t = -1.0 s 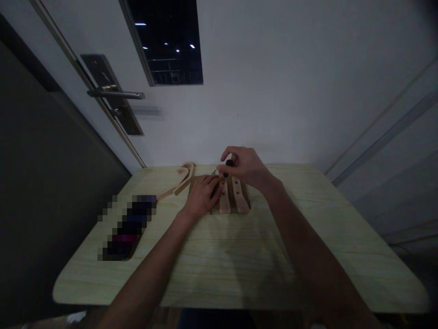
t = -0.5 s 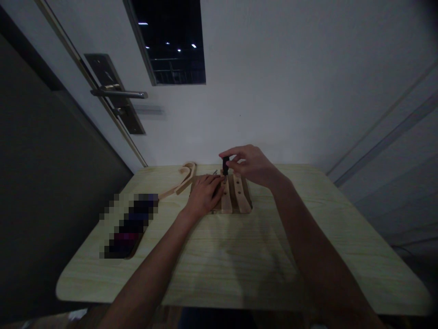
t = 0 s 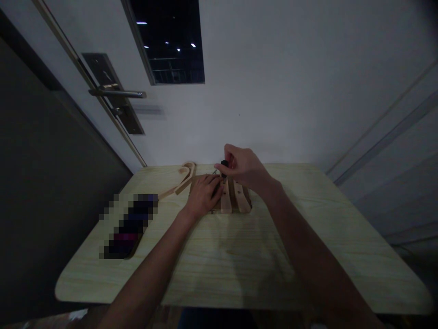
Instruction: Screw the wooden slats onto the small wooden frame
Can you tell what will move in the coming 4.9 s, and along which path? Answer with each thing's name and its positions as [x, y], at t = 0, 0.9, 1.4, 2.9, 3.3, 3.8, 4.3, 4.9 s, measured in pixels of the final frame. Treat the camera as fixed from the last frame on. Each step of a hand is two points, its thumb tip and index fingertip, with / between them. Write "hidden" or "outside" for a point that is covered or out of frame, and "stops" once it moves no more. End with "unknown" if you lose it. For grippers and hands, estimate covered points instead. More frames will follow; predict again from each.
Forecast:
right hand: [216, 167]/[228, 164] [219, 165]/[220, 161] [218, 167]/[216, 160] [219, 162]/[220, 157] [229, 164]/[214, 160] [218, 165]/[220, 159] [222, 163]/[222, 157] [224, 165]/[220, 161]

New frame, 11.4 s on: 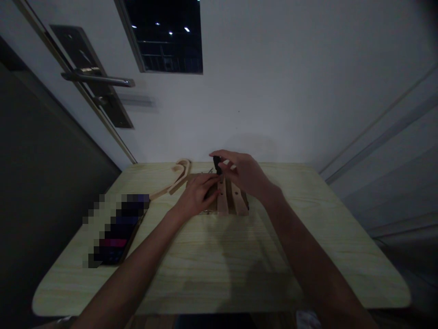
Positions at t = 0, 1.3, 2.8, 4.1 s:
right hand: [222, 164]/[210, 156] [221, 163]/[220, 159] [224, 163]/[214, 159] [217, 163]/[221, 163]

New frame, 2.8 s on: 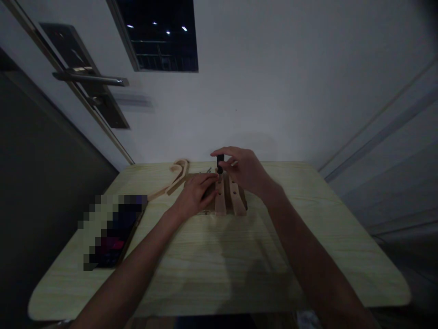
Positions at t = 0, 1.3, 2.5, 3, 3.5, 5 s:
right hand: [221, 162]/[211, 158] [214, 162]/[218, 162] [223, 165]/[216, 162] [219, 163]/[225, 160] [226, 163]/[214, 156] [220, 162]/[213, 158]

